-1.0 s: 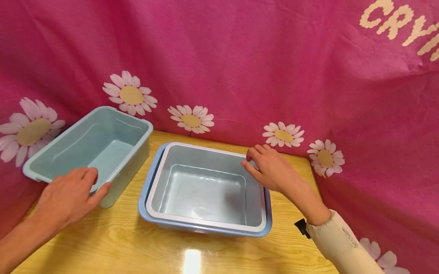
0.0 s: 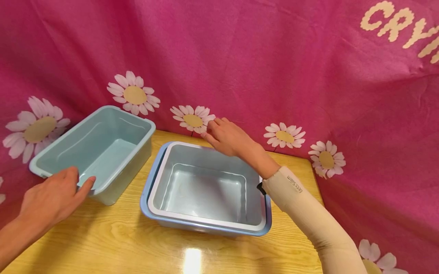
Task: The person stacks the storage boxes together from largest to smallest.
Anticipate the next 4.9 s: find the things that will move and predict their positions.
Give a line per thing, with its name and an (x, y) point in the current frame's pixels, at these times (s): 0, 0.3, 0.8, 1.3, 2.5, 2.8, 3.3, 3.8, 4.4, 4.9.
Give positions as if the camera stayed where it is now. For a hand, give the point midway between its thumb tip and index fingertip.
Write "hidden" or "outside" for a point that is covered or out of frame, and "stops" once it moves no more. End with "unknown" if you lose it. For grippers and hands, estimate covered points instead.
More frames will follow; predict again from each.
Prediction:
light teal plastic storage box: (96, 153) (96, 153) (96, 153) (96, 153) (96, 154) (96, 155) (99, 157) (103, 159) (108, 162) (108, 161)
left hand: (92, 181) (87, 182) (84, 181) (82, 181) (69, 182) (69, 182) (68, 183) (68, 182) (74, 185) (76, 183)
right hand: (210, 136) (204, 130) (184, 126) (168, 126) (166, 131) (165, 132) (168, 135) (166, 136) stops

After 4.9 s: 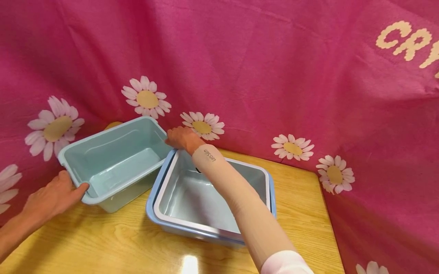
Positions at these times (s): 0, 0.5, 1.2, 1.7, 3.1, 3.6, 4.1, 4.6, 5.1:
light teal plastic storage box: (118, 162) (115, 152) (118, 145) (122, 138) (136, 121) (144, 116) (151, 114) (159, 110) (168, 105)
left hand: (86, 182) (82, 169) (83, 160) (84, 151) (93, 129) (100, 123) (107, 118) (113, 115) (121, 109)
right hand: (176, 143) (176, 138) (176, 131) (181, 126) (196, 118) (203, 117) (210, 117) (218, 116) (226, 114)

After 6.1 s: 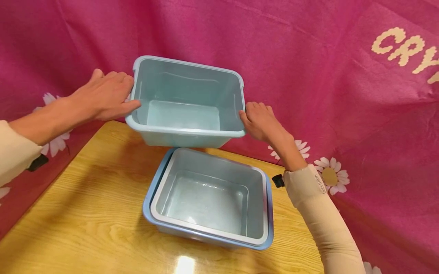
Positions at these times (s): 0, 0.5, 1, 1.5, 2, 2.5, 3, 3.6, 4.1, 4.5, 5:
light teal plastic storage box: (187, 101) (196, 105) (204, 112) (213, 123) (218, 134) (223, 142) (226, 153) (226, 163) (226, 169) (224, 173) (222, 177)
left hand: (139, 99) (149, 100) (155, 104) (161, 113) (165, 122) (169, 130) (168, 141) (170, 150) (172, 155) (175, 157) (175, 161)
right hand: (245, 116) (256, 120) (267, 129) (279, 139) (286, 150) (293, 165) (297, 177) (298, 188) (294, 193) (290, 196) (283, 198)

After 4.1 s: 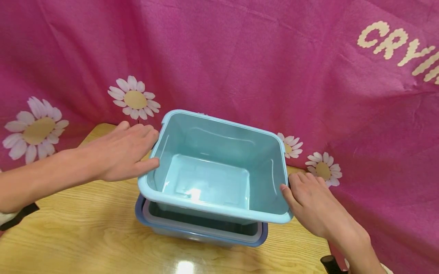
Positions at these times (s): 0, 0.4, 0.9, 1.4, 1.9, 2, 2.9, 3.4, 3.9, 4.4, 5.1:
light teal plastic storage box: (217, 168) (215, 172) (213, 176) (210, 181) (209, 185) (208, 185) (207, 187) (207, 188) stops
left hand: (162, 156) (164, 158) (165, 161) (165, 166) (165, 170) (165, 171) (164, 175) (165, 177) stops
right hand: (285, 189) (281, 192) (275, 195) (270, 197) (268, 202) (267, 202) (263, 203) (262, 203) stops

